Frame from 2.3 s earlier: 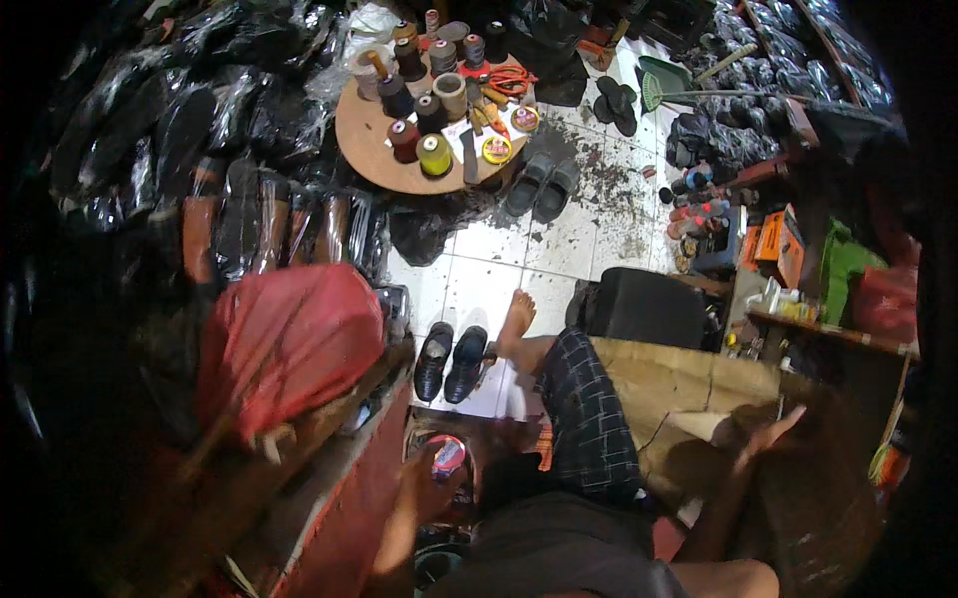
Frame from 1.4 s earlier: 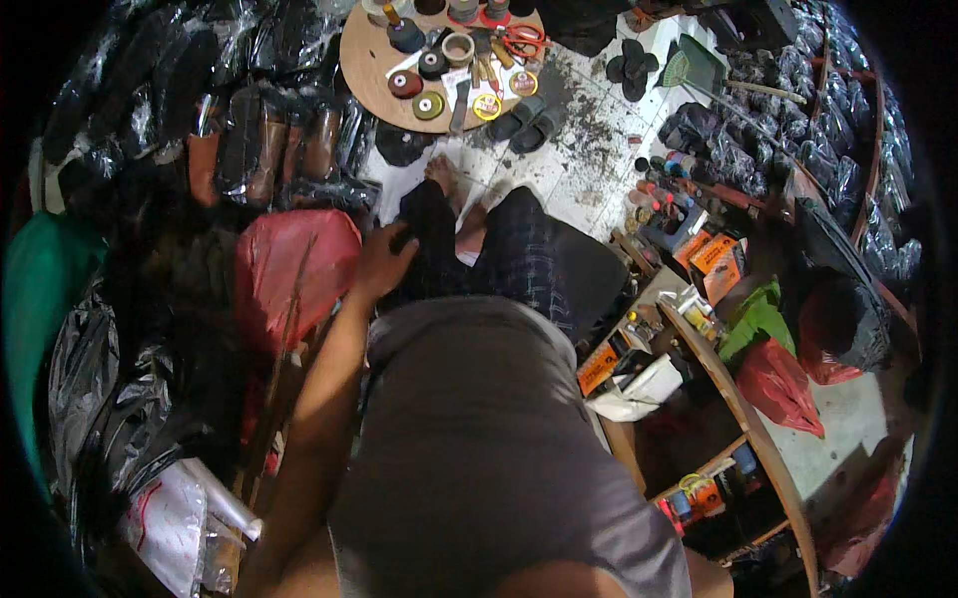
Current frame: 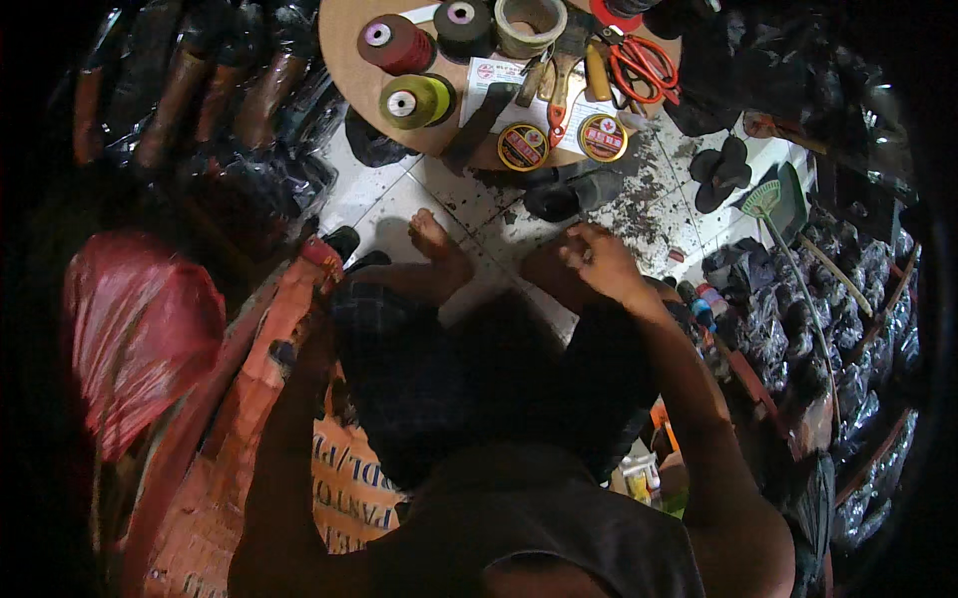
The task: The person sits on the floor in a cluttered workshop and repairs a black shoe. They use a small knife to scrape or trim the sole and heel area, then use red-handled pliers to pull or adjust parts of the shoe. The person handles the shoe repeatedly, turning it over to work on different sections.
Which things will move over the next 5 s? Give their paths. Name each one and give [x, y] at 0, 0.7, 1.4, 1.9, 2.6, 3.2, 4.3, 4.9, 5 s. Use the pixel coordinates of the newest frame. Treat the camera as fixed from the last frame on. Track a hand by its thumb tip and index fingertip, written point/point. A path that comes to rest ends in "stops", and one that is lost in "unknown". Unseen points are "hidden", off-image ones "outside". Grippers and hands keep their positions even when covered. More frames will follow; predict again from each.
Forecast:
shiny black shoe with red stripe: [367, 265] [367, 265] [341, 283] [330, 398] [482, 354] [507, 376] [531, 396] [526, 398] [521, 394]
left hand: [319, 320]/[327, 310] [340, 318]/[330, 318] [362, 256]/[356, 259] [345, 425]/[320, 423] [500, 413]/[483, 429] [504, 433]/[486, 412] [517, 436]/[505, 422] [481, 422]/[477, 420] [474, 418]/[471, 420]
right hand: [565, 256]/[572, 237] [583, 238]/[585, 211] [570, 241]/[576, 222] [509, 341]/[511, 328] [538, 368]/[503, 322] [549, 387]/[549, 327] [635, 384]/[615, 334] [634, 388]/[618, 345] [630, 376]/[611, 336]

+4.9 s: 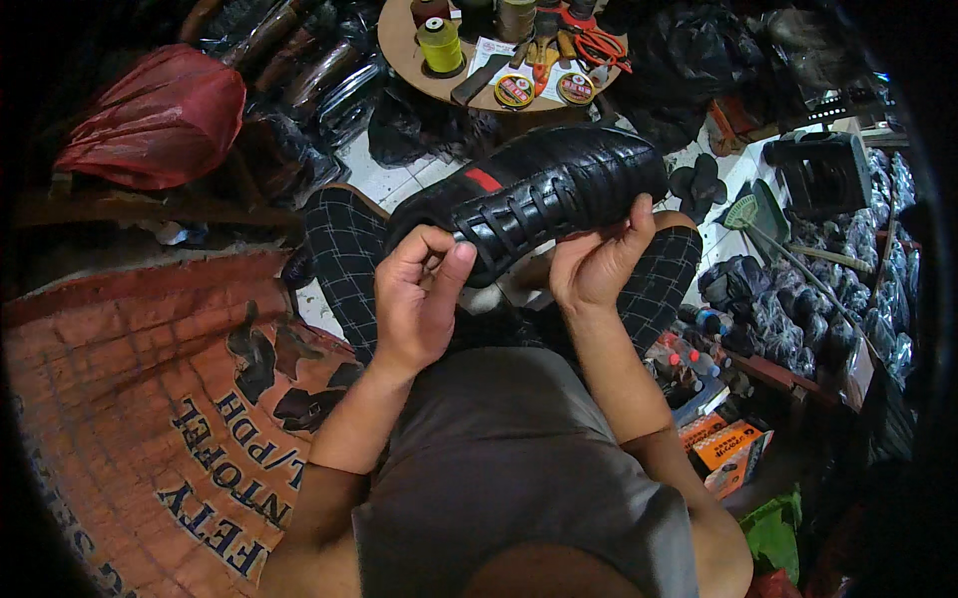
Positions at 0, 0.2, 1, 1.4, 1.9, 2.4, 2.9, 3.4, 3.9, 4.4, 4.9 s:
shiny black shoe with red stripe: [524, 197] [517, 199] [491, 204] [490, 204] [484, 199] [406, 230] [288, 268] [338, 313] [304, 267] hidden hidden
dusty gray-black shoe: [569, 201] [569, 201] [569, 201] [569, 201] [569, 201] [569, 201] [569, 201] [569, 201] [563, 204] [558, 207] [499, 199]
left hand: [468, 246]/[462, 259] [459, 238]/[455, 259] [461, 277]/[437, 286] [458, 275]/[436, 284] [471, 249]/[437, 224] [326, 267]/[305, 255] [276, 294]/[273, 291] [320, 314]/[317, 312] [303, 270]/[307, 269] [417, 159]/[422, 151] [511, 188]/[495, 184]
right hand: [647, 200]/[613, 161] [638, 196]/[605, 164] [642, 203]/[593, 158] [637, 201]/[592, 159] [594, 171]/[562, 166] [505, 221]/[517, 188] [520, 184]/[535, 181] [530, 230]/[543, 227] [516, 233]/[536, 220] [527, 243]/[543, 223] [511, 292]/[506, 281]

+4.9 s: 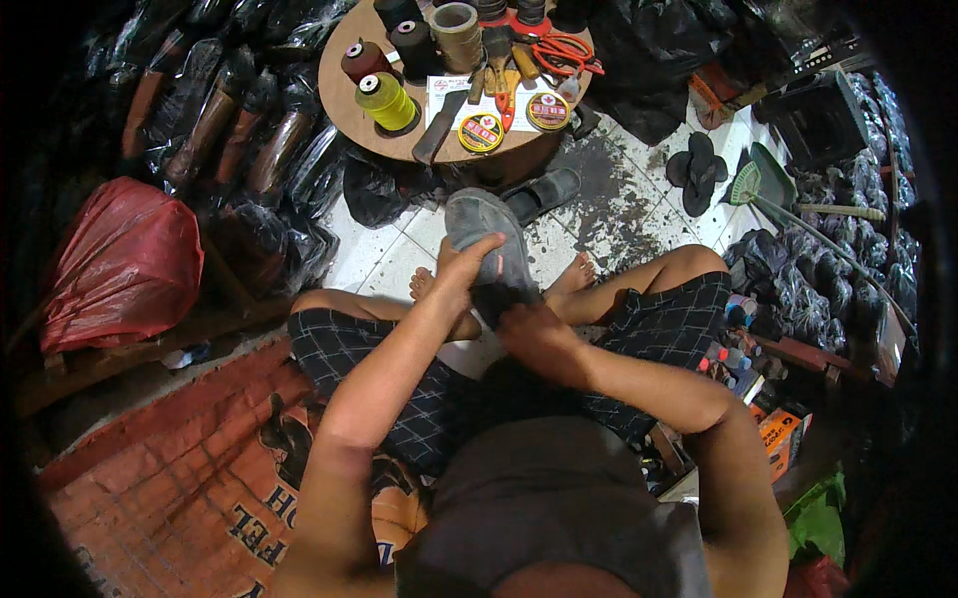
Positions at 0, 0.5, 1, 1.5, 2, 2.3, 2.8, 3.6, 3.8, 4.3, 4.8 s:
dusty gray-black shoe: [491, 257] [444, 253] [428, 249] [434, 257] [495, 273] [513, 293] [511, 294] [515, 300] [515, 295] [508, 292] [504, 294]
flat dark cobbler's knife: [440, 126] [427, 147] [427, 146] [513, 171] [629, 231] [603, 283] [565, 310] [556, 279] [551, 272] [584, 292] [553, 286]
left hand: [502, 238]/[485, 232] [459, 241]/[428, 218] [445, 239]/[402, 212] [437, 240]/[416, 211] [514, 248]/[447, 209] [536, 280]/[478, 241] [531, 284]/[494, 237] [543, 285]/[508, 239] [544, 278]/[507, 234] [543, 284]/[487, 240] [533, 284]/[493, 232]
right hand: [524, 346]/[518, 335] [420, 133]/[451, 112] [414, 138]/[458, 105] [509, 167]/[499, 161] [611, 283]/[622, 254] [614, 306]/[611, 286] [591, 334]/[578, 297] [585, 308]/[568, 273] [573, 290]/[559, 256] [608, 315]/[596, 282] [579, 312]/[568, 279]

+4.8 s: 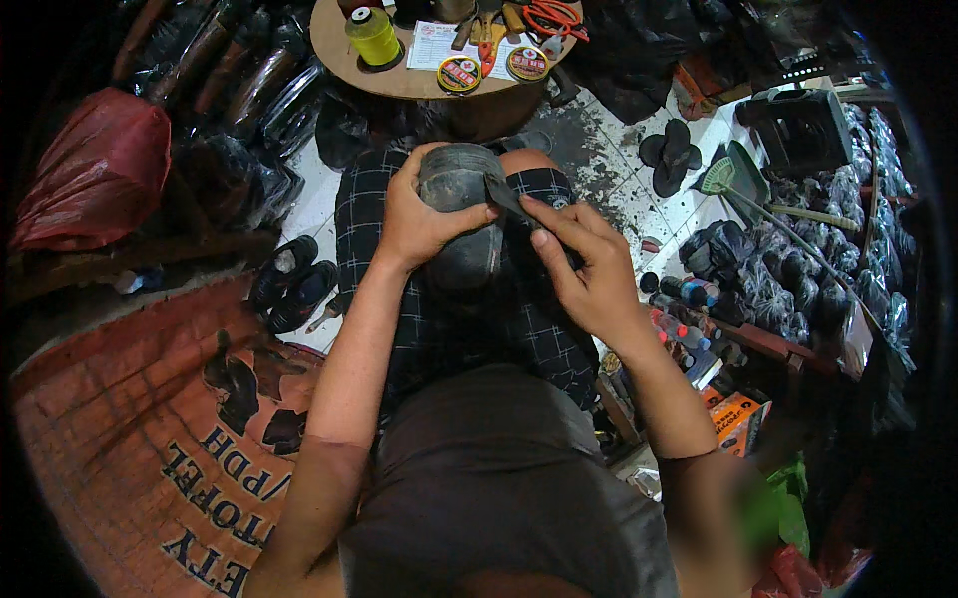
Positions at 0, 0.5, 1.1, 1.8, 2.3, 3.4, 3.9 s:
flat dark cobbler's knife: [513, 205] [513, 200] [537, 180] [523, 182] [524, 213] [512, 169] [509, 170]
right hand: [539, 237]/[529, 202] [540, 230]/[526, 198] [534, 212]/[522, 178] [537, 187]/[518, 172] [551, 241]/[541, 206] [531, 194]/[517, 171] [539, 193]/[524, 171]

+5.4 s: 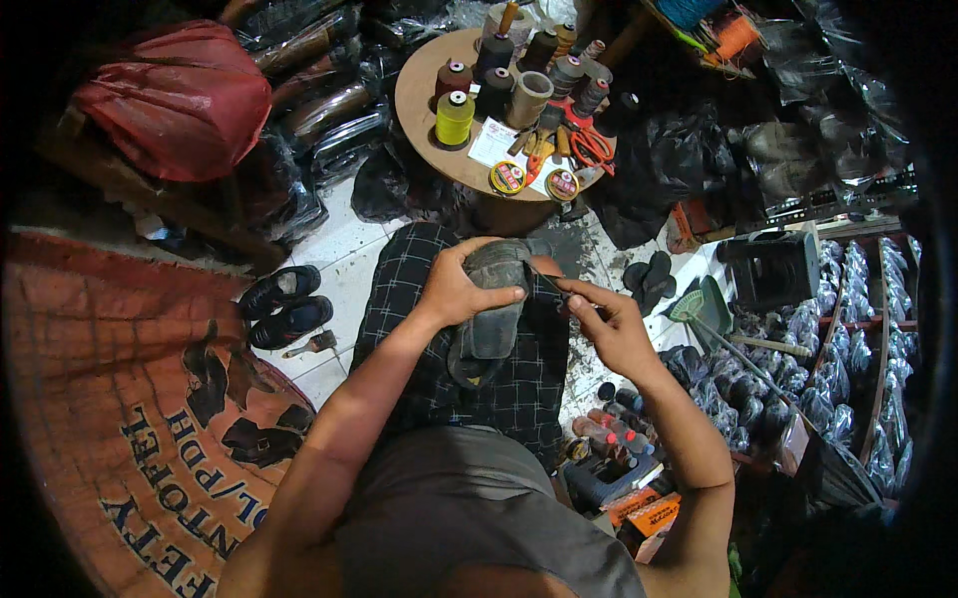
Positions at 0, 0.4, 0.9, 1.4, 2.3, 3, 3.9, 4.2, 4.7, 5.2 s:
flat dark cobbler's knife: [551, 283] [546, 289] [547, 280] [542, 272] [545, 265] [550, 268] [586, 292] [603, 278] [542, 280] [546, 277]
left hand: [518, 297]/[503, 246] [523, 297]/[508, 256] [527, 301]/[509, 252] [526, 297]/[508, 251] [524, 295]/[507, 250] [522, 294]/[506, 247] [510, 289]/[484, 243] [512, 297]/[492, 246] [524, 308]/[502, 250] [526, 311]/[506, 257]
right hand: [570, 304]/[563, 283] [569, 314]/[562, 291] [571, 302]/[561, 283] [559, 285]/[553, 265] [558, 280]/[546, 262] [562, 259]/[545, 262] [603, 318]/[596, 285] [618, 303]/[609, 276] [566, 300]/[555, 277] [569, 296]/[557, 275]

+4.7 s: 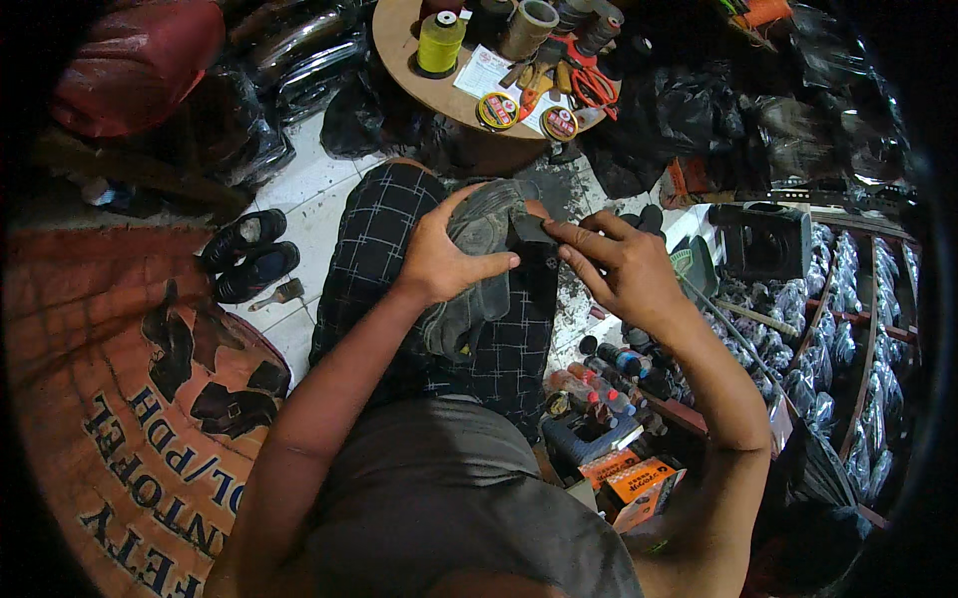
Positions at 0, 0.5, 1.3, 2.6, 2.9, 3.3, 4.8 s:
dusty gray-black shoe: [476, 265] [483, 269] [485, 271] [480, 264] [480, 267] [481, 267] [492, 278]
flat dark cobbler's knife: [537, 230] [543, 227] [534, 219] [546, 232] [534, 218] [536, 210] [552, 247]
left hand: [514, 261]/[490, 192] [514, 263]/[494, 200] [513, 260]/[489, 201] [513, 256]/[495, 199] [512, 257]/[495, 200] [511, 255]/[494, 202] [512, 286]/[509, 217]
right hand: [564, 256]/[553, 227] [568, 251]/[555, 226] [567, 236]/[554, 213] [565, 259]/[558, 229] [559, 246]/[549, 220] [556, 228]/[547, 219] [583, 283]/[571, 243]

